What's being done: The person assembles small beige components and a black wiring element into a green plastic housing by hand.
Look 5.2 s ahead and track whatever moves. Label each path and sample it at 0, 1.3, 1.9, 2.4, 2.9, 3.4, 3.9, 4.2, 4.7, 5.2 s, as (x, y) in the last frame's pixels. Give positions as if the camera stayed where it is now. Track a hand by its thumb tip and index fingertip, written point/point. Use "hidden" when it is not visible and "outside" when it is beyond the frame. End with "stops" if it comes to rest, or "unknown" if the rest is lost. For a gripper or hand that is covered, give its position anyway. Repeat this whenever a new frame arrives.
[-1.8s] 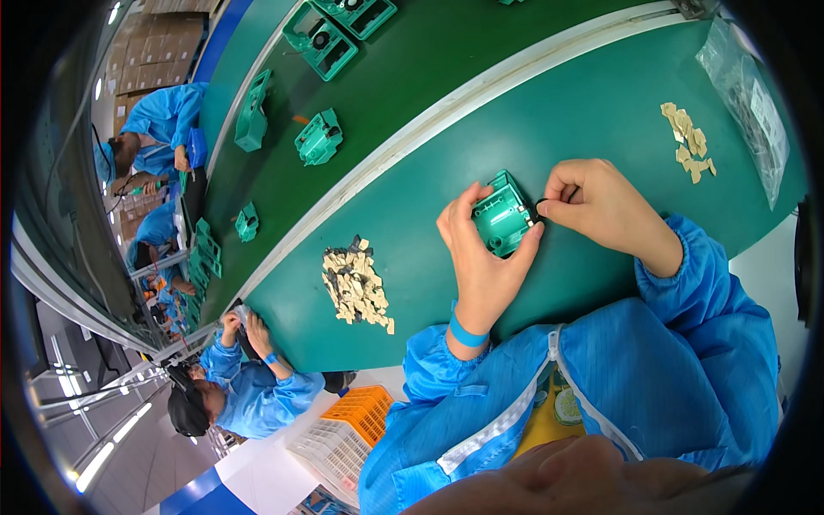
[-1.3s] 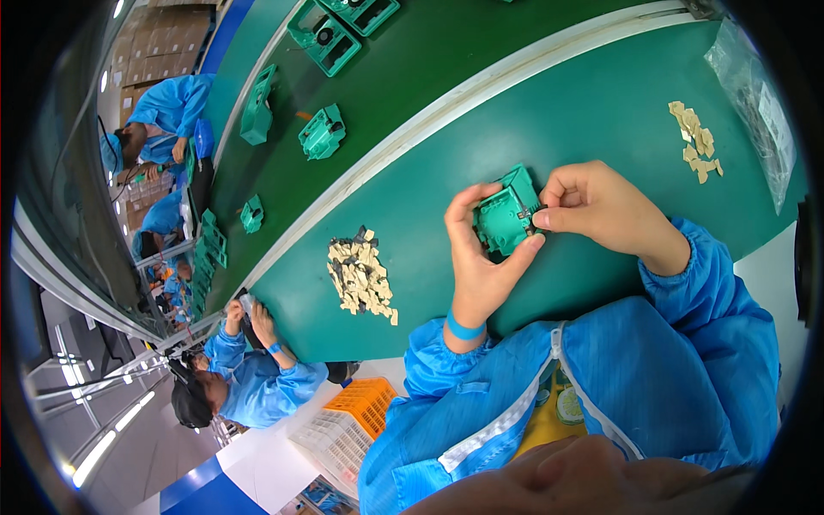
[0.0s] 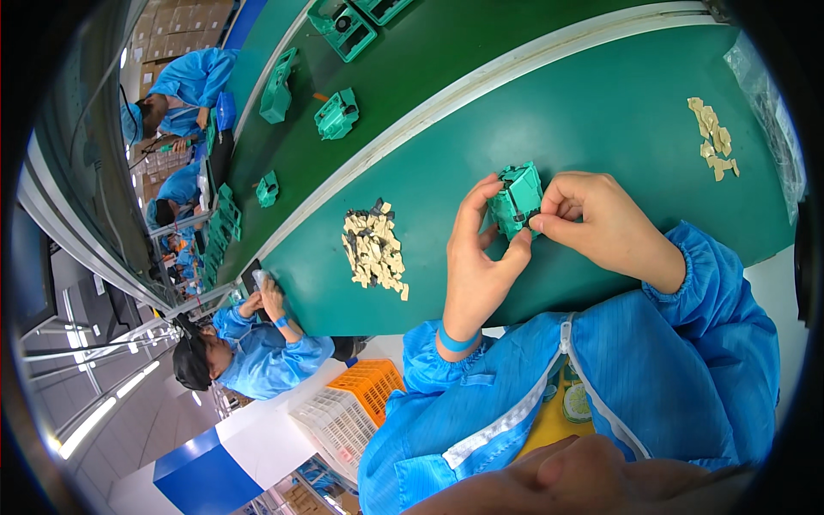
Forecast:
green plastic housing: (516, 200) (401, 55) stops
small black flex cable: hidden hidden hidden (399, 191) (499, 112) (542, 115) (549, 116) (556, 118) (631, 54) hidden
left hand: (524, 233)/(500, 182) (580, 192)/(575, 177) (606, 210)/(613, 180) (610, 206)/(615, 171) (540, 159)/(540, 140) (531, 115)/(524, 97) (543, 124)/(538, 111) (550, 127)/(548, 118) (555, 127)/(553, 121) (599, 116)/(599, 117)
right hand: (537, 222)/(555, 221) (417, 47)/(415, 29) (399, 188)/(389, 177) (395, 182)/(394, 176) (510, 104)/(500, 96) (554, 116)/(546, 113) (564, 121)/(561, 117) (572, 119)/(570, 114) (575, 122)/(574, 118) unknown

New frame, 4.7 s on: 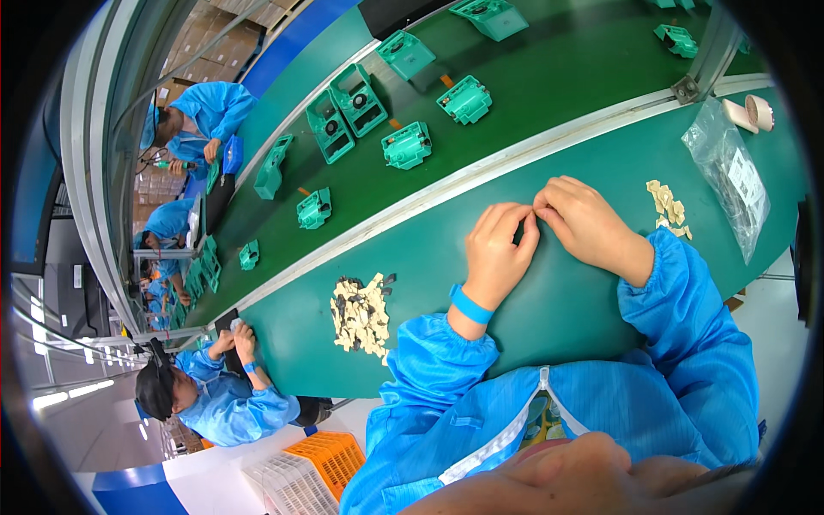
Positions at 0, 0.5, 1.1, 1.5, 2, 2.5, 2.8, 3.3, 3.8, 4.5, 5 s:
small black flex cable: (594, 151) (660, 84) (633, 133) (620, 152) (610, 144) (616, 141) (629, 142) (615, 122) (620, 120) (608, 145) (608, 130)
beige backing paper scrap: hidden (583, 204) (655, 207) (655, 207) (655, 207) (655, 207) (655, 207) (655, 207) hidden hidden hidden
left hand: (528, 216)/(528, 211) (566, 206)/(566, 207) (635, 181)/(631, 171) (617, 161)/(615, 156) (609, 151)/(604, 144) (616, 148)/(613, 140) (625, 149)/(621, 142) (615, 130)/(612, 124) (620, 130)/(617, 124) (601, 157)/(607, 148) (591, 143)/(589, 126)
right hand: (545, 212)/(545, 208) (675, 104)/(664, 98) (646, 132)/(638, 125) (630, 148)/(627, 143) (621, 150)/(622, 144) (629, 146)/(627, 140) (648, 138)/(646, 132) (687, 180)/(685, 170) (669, 221)/(670, 196) (603, 132)/(620, 155) (616, 125)/(616, 135)

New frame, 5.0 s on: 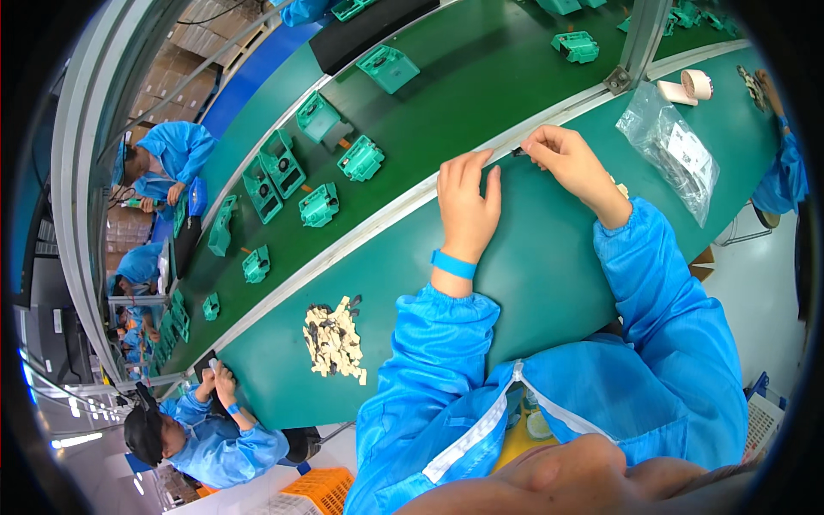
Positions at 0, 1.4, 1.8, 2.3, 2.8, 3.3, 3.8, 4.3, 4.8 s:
green plastic housing: hidden hidden hidden hidden hidden hidden (560, 248) (496, 265) (506, 288)
small black flex cable: (518, 152) (510, 183) (512, 185) (527, 161) (531, 166) (535, 171) (539, 177) (551, 216) (549, 275)
left hand: (498, 170)/(493, 155) (496, 173)/(495, 166) (494, 174)/(495, 168) (502, 171)/(500, 166) (520, 188)/(517, 171) (529, 185)/(526, 170) (496, 300)/(494, 287) (502, 295)/(483, 265) (529, 308)/(486, 252)
right hand: (523, 147)/(526, 155) (517, 181)/(524, 177) (518, 185)/(525, 180) (533, 162)/(538, 158) (679, 21)/(693, 15) (676, 22)/(693, 18) (592, 233)/(565, 175) (550, 218)/(552, 206) (546, 275)/(553, 271)

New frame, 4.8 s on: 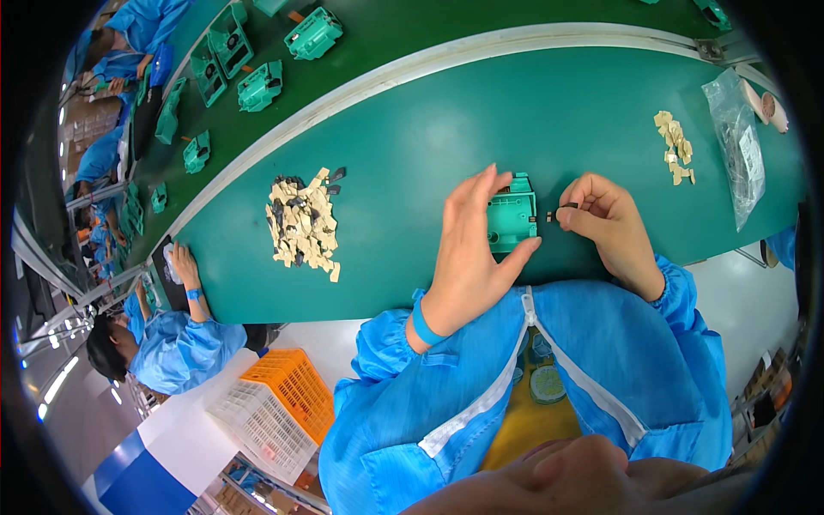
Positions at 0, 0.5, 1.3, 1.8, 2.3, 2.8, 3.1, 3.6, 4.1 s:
green plastic housing: (511, 215) (511, 216) (510, 214) (511, 214) (512, 214) (514, 213) (514, 213) (509, 219) (500, 230)
small black flex cable: (561, 210) (558, 225) (560, 222) (554, 228) (552, 226) (549, 223) (545, 222) (538, 228) (512, 246)
left hand: (530, 243)/(498, 166) (516, 239)/(499, 174) (512, 235)/(498, 176) unknown
right hand: (562, 213)/(572, 211) (553, 232)/(565, 227) (557, 230)/(568, 224) (551, 234)/(562, 230) unknown

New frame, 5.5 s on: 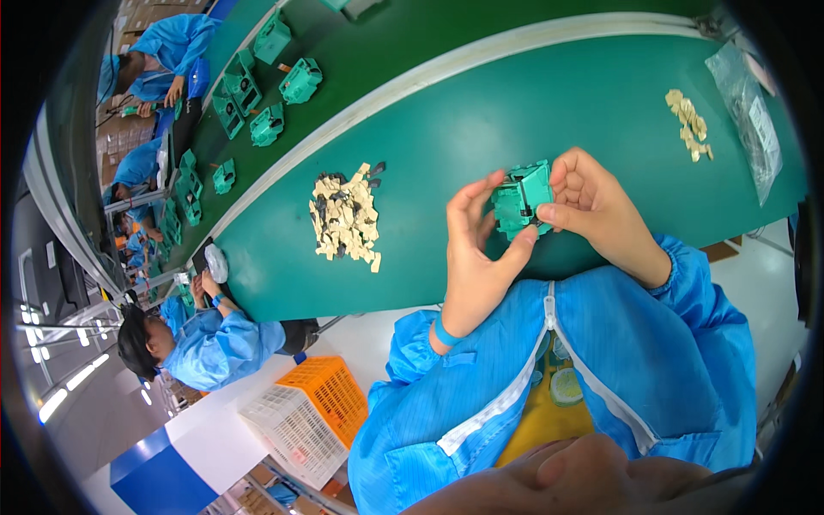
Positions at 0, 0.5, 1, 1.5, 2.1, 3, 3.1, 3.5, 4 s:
green plastic housing: (524, 200) (470, 0) outside stops
small black flex cable: hidden (370, 178) (375, 173) (494, 118) (561, 99) (561, 100) (560, 101) (562, 95) hidden
small beige strip: hidden hidden hidden hidden (550, 182) (550, 182) (550, 182) (440, 168) (553, 104)
left hand: (529, 233)/(486, 177) (540, 233)/(522, 199) (384, 174)/(372, 171) (495, 120)/(480, 116) (433, 141)/(434, 130) (466, 170)/(459, 169) (417, 170)/(412, 169) (482, 200)/(460, 178) (534, 99)/(537, 87)
right hand: (545, 205)/(552, 186) (491, 1)/outside (522, 107)/(512, 80) (530, 124)/(525, 132) (561, 87)/(556, 89) (563, 89)/(555, 86) (561, 91)/(555, 89) (565, 85)/(560, 83) (557, 110)/(555, 105)

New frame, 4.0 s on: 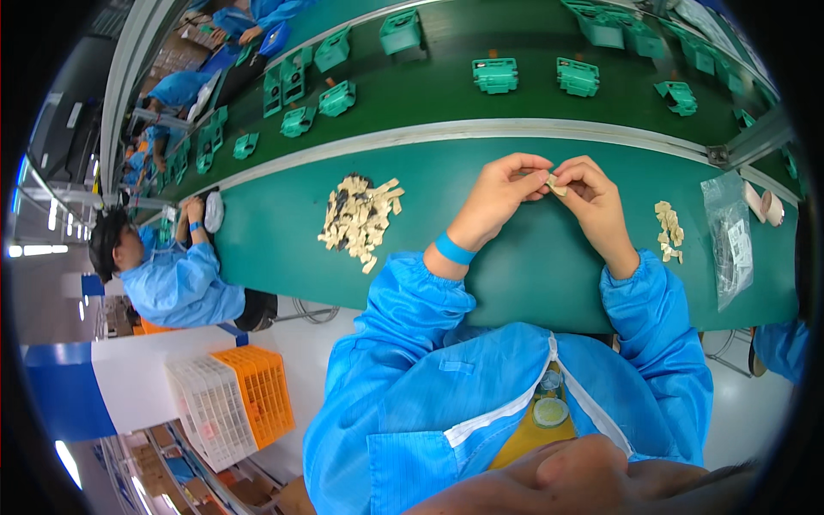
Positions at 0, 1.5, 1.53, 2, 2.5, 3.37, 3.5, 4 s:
left hand: (542, 174)/(547, 168) (549, 175)/(549, 166) (547, 176)/(548, 166) (552, 180)/(552, 169) (553, 190)/(556, 185) (550, 192)/(552, 189) stops
right hand: (556, 188)/(556, 183) (557, 188)/(561, 171) (556, 188)/(561, 171) (563, 187)/(559, 182) (566, 187)/(569, 170) stops

